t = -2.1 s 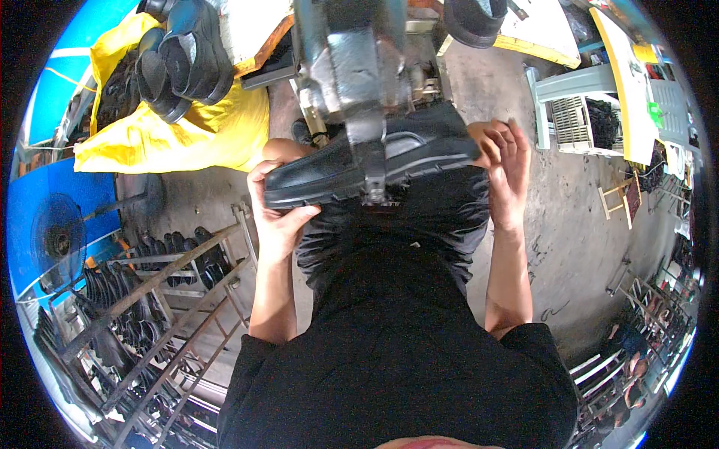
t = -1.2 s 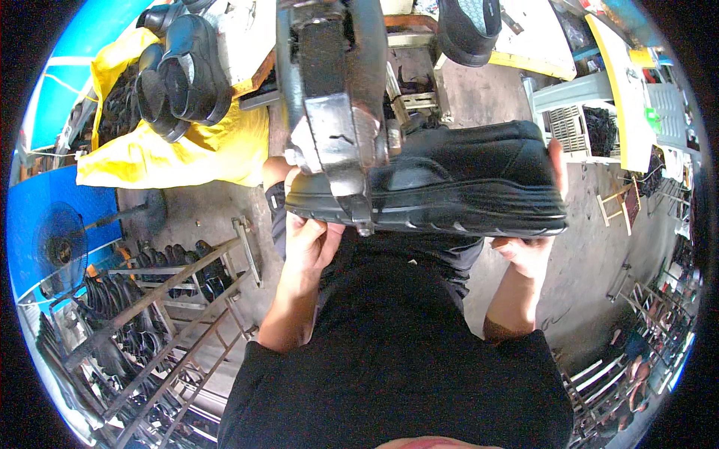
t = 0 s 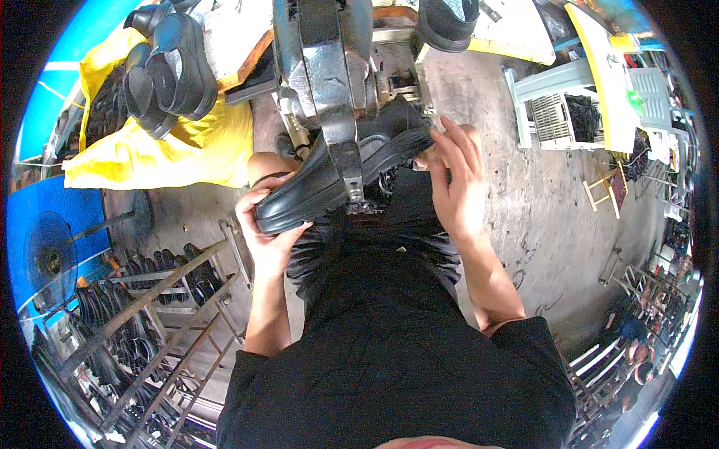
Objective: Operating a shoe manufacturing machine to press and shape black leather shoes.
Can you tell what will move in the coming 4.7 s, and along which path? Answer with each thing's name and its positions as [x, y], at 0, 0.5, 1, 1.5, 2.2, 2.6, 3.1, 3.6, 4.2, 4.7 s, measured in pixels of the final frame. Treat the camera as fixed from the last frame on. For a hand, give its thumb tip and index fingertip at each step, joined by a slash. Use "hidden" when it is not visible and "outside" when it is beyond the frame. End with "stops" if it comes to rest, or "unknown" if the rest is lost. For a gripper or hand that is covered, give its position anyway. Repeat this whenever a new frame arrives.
black leather slip-on shoe: [343, 168] [365, 161] [421, 161] [400, 162] [324, 189] [280, 197] [318, 179] [548, 91] outside [513, 8]
black leather slip-on shoe: [183, 65] [183, 65] [183, 65] [183, 65] [183, 65] [183, 65] [183, 65] [183, 65] [174, 69] [284, 190]
left hand: [315, 228]/[263, 192] [287, 221]/[250, 177] [305, 205]/[300, 163] [280, 204]/[278, 169] [280, 179]/[317, 157] [244, 194]/[308, 171] [304, 176]/[316, 158] [183, 131]/[187, 118] [184, 103]/[172, 96] [183, 220]/[195, 195]
right hand: [429, 158]/[432, 132] [463, 181]/[473, 107] [505, 235]/[539, 140] [483, 229]/[514, 132] [384, 234]/[377, 187] [394, 254]/[395, 203] [368, 242]/[365, 222] [541, 113]/[542, 104] [520, 4]/[528, 3] [404, 154]/[405, 114]

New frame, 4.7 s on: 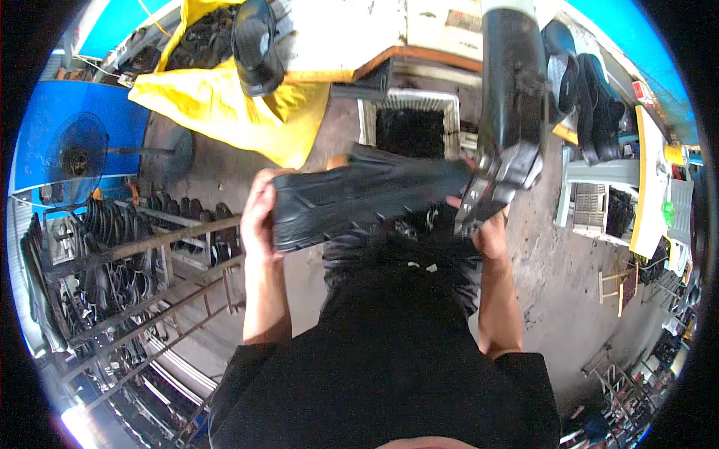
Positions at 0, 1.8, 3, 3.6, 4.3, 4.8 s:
black leather slip-on shoe: [365, 200] [448, 207] [321, 51] [310, 55] stops
black leather slip-on shoe: [256, 47] [256, 47] [256, 47] [198, 62] [213, 206] [452, 215]
left hand: [266, 191]/[283, 172] [340, 161]/[372, 146] [332, 91]/[321, 70] [211, 130]/[185, 134] [185, 307]/[171, 279] [352, 190]/[376, 170]
right hand: [475, 206]/[483, 171] [516, 256]/[540, 206] outside outside [606, 20]/[596, 8] [516, 249]/[527, 217]

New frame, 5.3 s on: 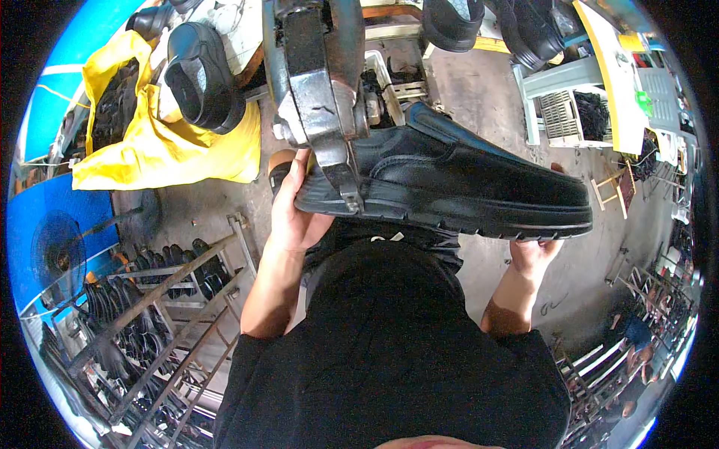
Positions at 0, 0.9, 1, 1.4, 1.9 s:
black leather slip-on shoe: [444, 180] [342, 176] [333, 186] [236, 236] [200, 166]
left hand: [291, 158]/[321, 132] [217, 201]/[238, 153] [227, 210]/[246, 178] [206, 241]/[178, 225] [205, 131]/[196, 109]
right hand: [518, 236]/[559, 172] [422, 188]/[436, 140] [412, 186]/[420, 139] outside unknown

